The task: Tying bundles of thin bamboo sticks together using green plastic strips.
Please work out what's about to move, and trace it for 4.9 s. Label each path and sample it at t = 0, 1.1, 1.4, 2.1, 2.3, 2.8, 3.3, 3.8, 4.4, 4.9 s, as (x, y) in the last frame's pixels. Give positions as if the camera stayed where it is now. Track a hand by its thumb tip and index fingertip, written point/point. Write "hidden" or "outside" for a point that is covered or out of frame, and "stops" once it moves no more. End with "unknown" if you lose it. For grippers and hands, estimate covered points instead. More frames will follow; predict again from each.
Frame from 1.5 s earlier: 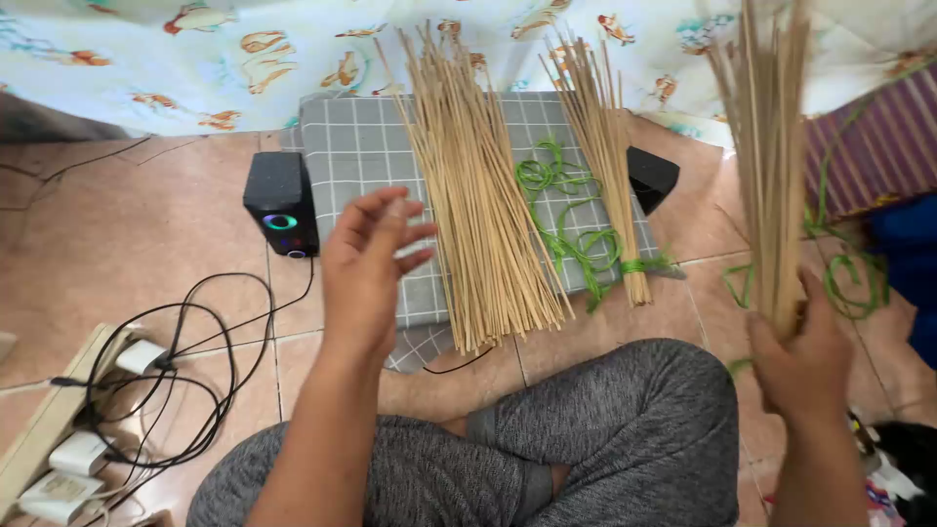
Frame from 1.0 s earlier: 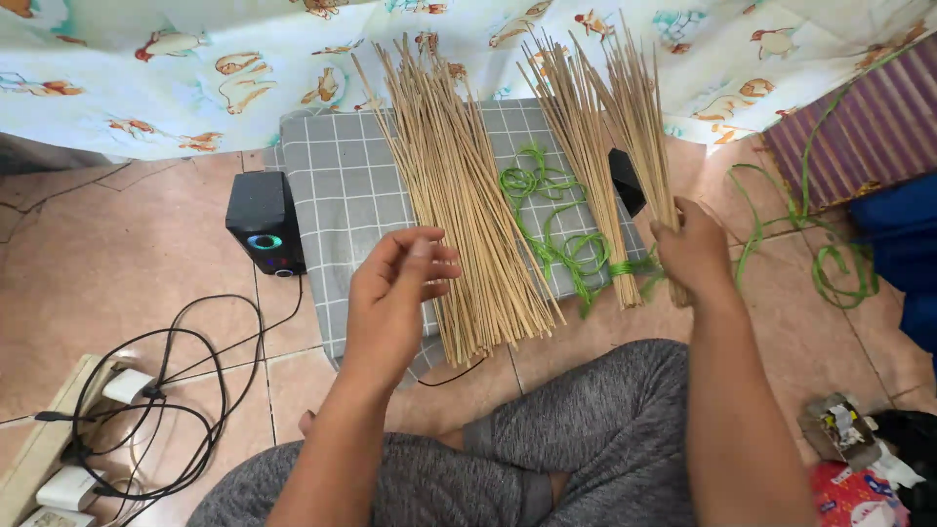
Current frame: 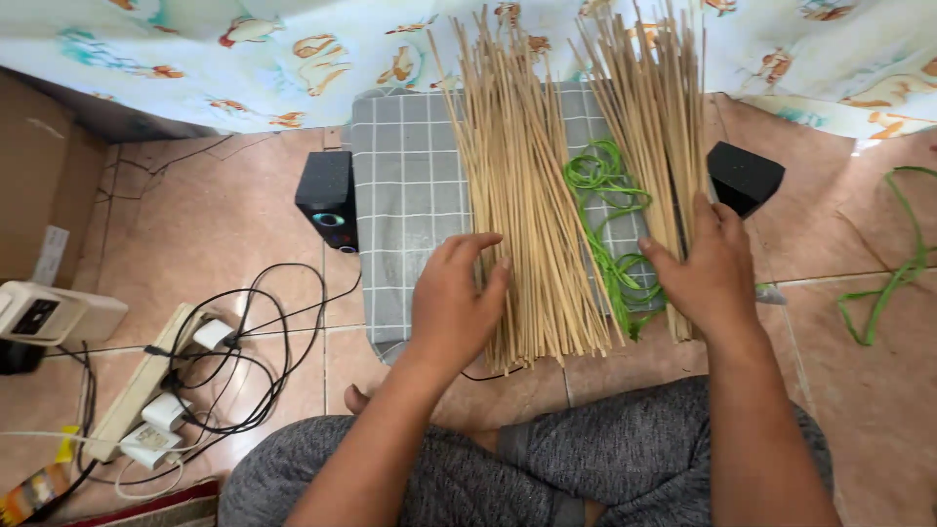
bundle of thin bamboo sticks: (493, 202) (493, 202) (493, 202) (478, 214) (478, 211) (483, 198) (490, 193) stops
left hand: (501, 264)/(499, 239) (504, 273)/(489, 224) (504, 274)/(484, 225) (506, 275)/(482, 221) (502, 278)/(479, 220) (476, 255)/(434, 211) (460, 234)/(448, 225) (459, 233)/(435, 212) (462, 232)/(443, 222) (463, 233)/(446, 230)
right hand: (646, 241)/(700, 199) (534, 288)/(534, 237) (530, 295)/(531, 238) (529, 299)/(532, 235) (530, 298)/(532, 233) (529, 289)/(534, 230) (530, 289)/(536, 229) (526, 289)/(527, 236) (527, 290)/(514, 265) (525, 290)/(511, 264)

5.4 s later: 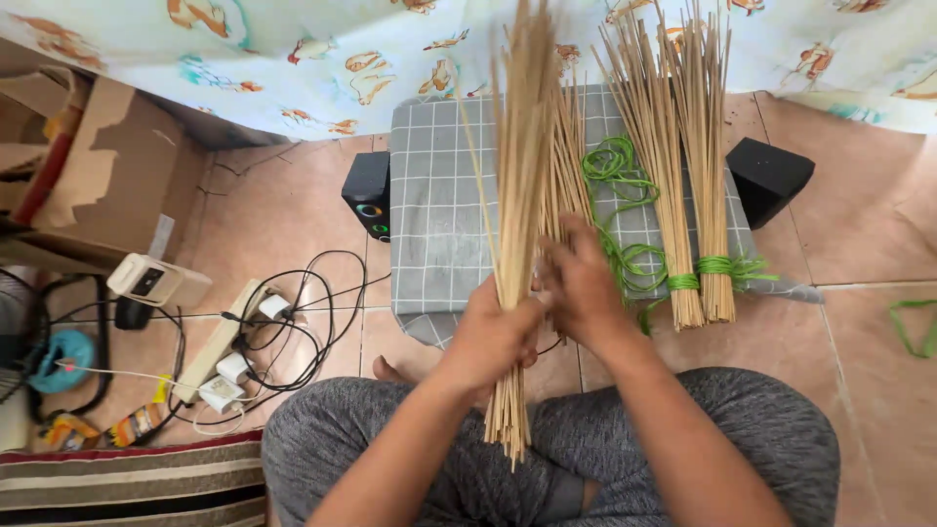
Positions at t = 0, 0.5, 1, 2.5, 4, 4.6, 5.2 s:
bundle of thin bamboo sticks: (520, 227) (600, 140) (602, 137) (460, 145) (426, 186) (394, 191) (426, 180)
left hand: (543, 298)/(537, 295) (538, 266)/(532, 198) (542, 254)/(531, 214) (501, 193)/(502, 197) (497, 236)/(506, 238) (485, 227)/(487, 218) (507, 228)/(518, 217)
right hand: (545, 265)/(540, 243) (506, 195)/(510, 108) (501, 186)/(518, 107) (585, 277)/(590, 250) (634, 294)/(629, 258) (564, 289)/(540, 271) (552, 282)/(571, 223)

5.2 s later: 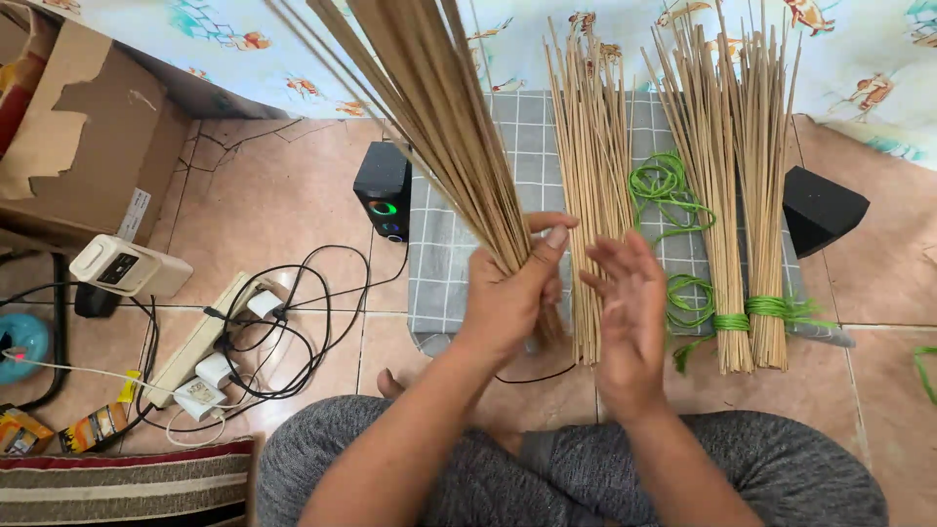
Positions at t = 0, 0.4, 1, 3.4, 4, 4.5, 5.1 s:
bundle of thin bamboo sticks: (468, 168) (618, 150) (716, 166) (482, 143) (488, 151) (493, 174) (461, 184)
green plastic strip: (663, 195) (663, 195) hidden (716, 390) (633, 325) (703, 452) (711, 450)
left hand: (561, 235)/(572, 223) (566, 248)/(573, 242) (583, 259)/(593, 225) (523, 206)/(524, 213) (543, 221)/(549, 207) (567, 241)/(568, 250) (541, 238)/(546, 287)
right hand: (615, 305)/(629, 234) (561, 305)/(630, 226) (785, 216)/(752, 105) (808, 425)/(832, 378) (636, 313)/(627, 296) (535, 340)/(564, 286) (538, 358)/(542, 346)

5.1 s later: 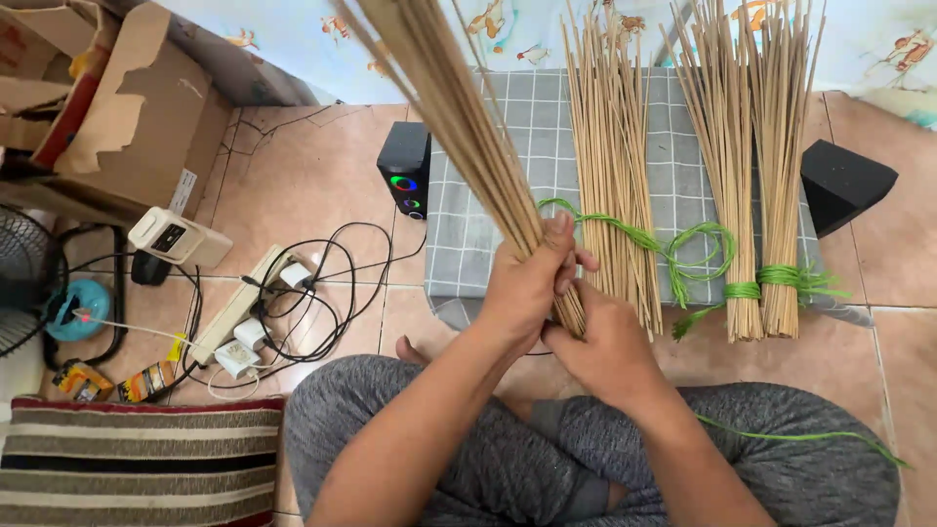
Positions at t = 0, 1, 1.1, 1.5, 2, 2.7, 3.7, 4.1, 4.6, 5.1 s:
bundle of thin bamboo sticks: (483, 161) (363, 230) (374, 258) (394, 312) (416, 361) (417, 337) (394, 300) (358, 286) (350, 309) (358, 341)
green plastic strip: (732, 429) (726, 424) (751, 435) (668, 286) (600, 310) (618, 291) (628, 377) (599, 362) (596, 356) (581, 334)
left hand: (560, 210)/(565, 260) (534, 345)/(545, 326) (530, 341)/(537, 331) (555, 362)/(541, 347) (573, 392)/(572, 344) (565, 345)/(557, 328) (573, 364)/(558, 362) (549, 352)/(532, 353) (551, 338)/(540, 347) (536, 349)/(525, 342)
right hand: (557, 333)/(561, 323) (574, 354)/(589, 347) (578, 360)/(586, 340) (665, 307)/(682, 247) (646, 349)/(625, 318) (604, 375)/(597, 352) (634, 370)/(612, 333) (651, 363)/(626, 340) (616, 388)/(600, 376) (571, 412)/(560, 404)

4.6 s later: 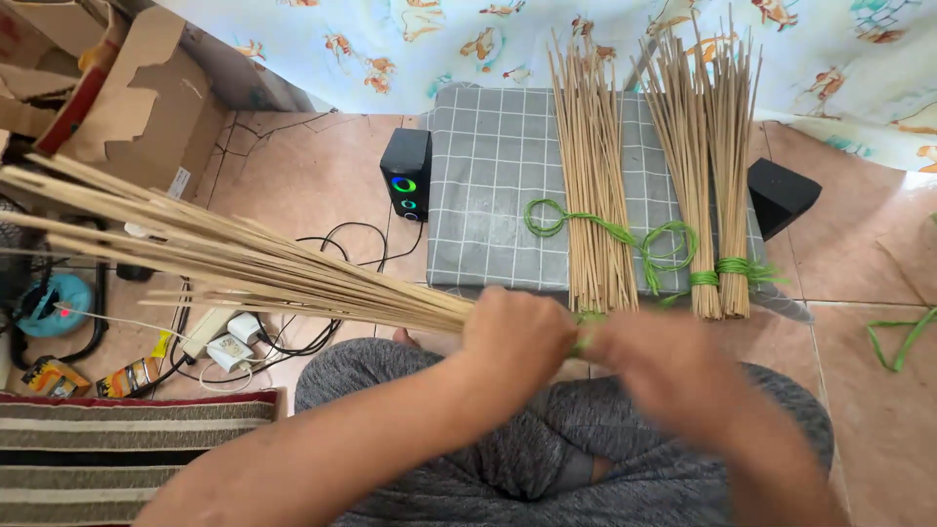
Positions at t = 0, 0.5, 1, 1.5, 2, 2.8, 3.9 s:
bundle of thin bamboo sticks: (359, 293) (370, 317) (384, 317) (409, 297) (369, 288) (541, 410) (557, 348)
green plastic strip: (584, 334) (570, 317) (587, 321) (602, 362) (588, 382) (604, 302) (593, 266)
left hand: (543, 322)/(533, 331) (532, 326)/(522, 321) (544, 324)/(528, 320) (544, 325)/(544, 327) (548, 348)/(530, 352) (606, 329)/(590, 274) (579, 231)/(596, 240)
right hand: (603, 357)/(589, 348) (560, 392)/(550, 387) (578, 345)/(554, 336) (591, 332)/(578, 306) (613, 341)/(596, 334) (646, 320)/(649, 321) (636, 244)/(629, 276)

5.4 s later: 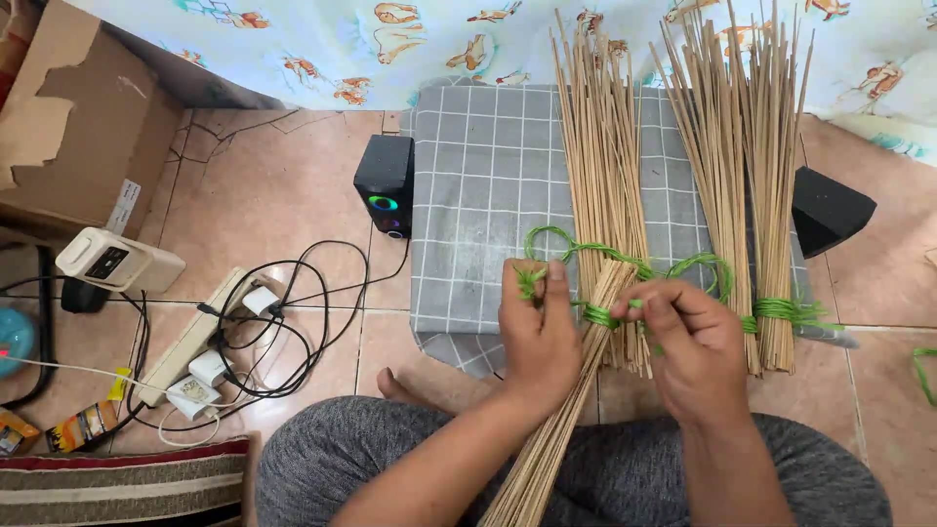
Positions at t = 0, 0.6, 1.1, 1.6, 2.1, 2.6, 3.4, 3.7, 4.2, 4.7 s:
bundle of thin bamboo sticks: (556, 425) (548, 448) (546, 429) (549, 422) (548, 420) (556, 420) (554, 415) (553, 416) (542, 417) (551, 420)
green plastic strip: (597, 315) (605, 321) (607, 331) (623, 326) (623, 317) (640, 293) (616, 294) (614, 295) (614, 282) (602, 314)
left hand: (551, 266)/(549, 289) (583, 289)/(573, 333) (568, 283)/(576, 284) (571, 313)/(567, 301) (580, 281)/(586, 303) (612, 319)/(618, 321) (597, 305)/(606, 295) (597, 308)/(602, 316) (596, 293)/(601, 301) (574, 293)/(579, 275)
right hand: (653, 295)/(636, 321) (616, 307)/(602, 271) (599, 311)/(578, 303) (600, 322)/(585, 308) (594, 308)/(589, 289) (618, 278)/(612, 282) (626, 304)/(669, 238) (628, 301)/(643, 291) (607, 296)/(611, 297) (640, 331)/(640, 352)

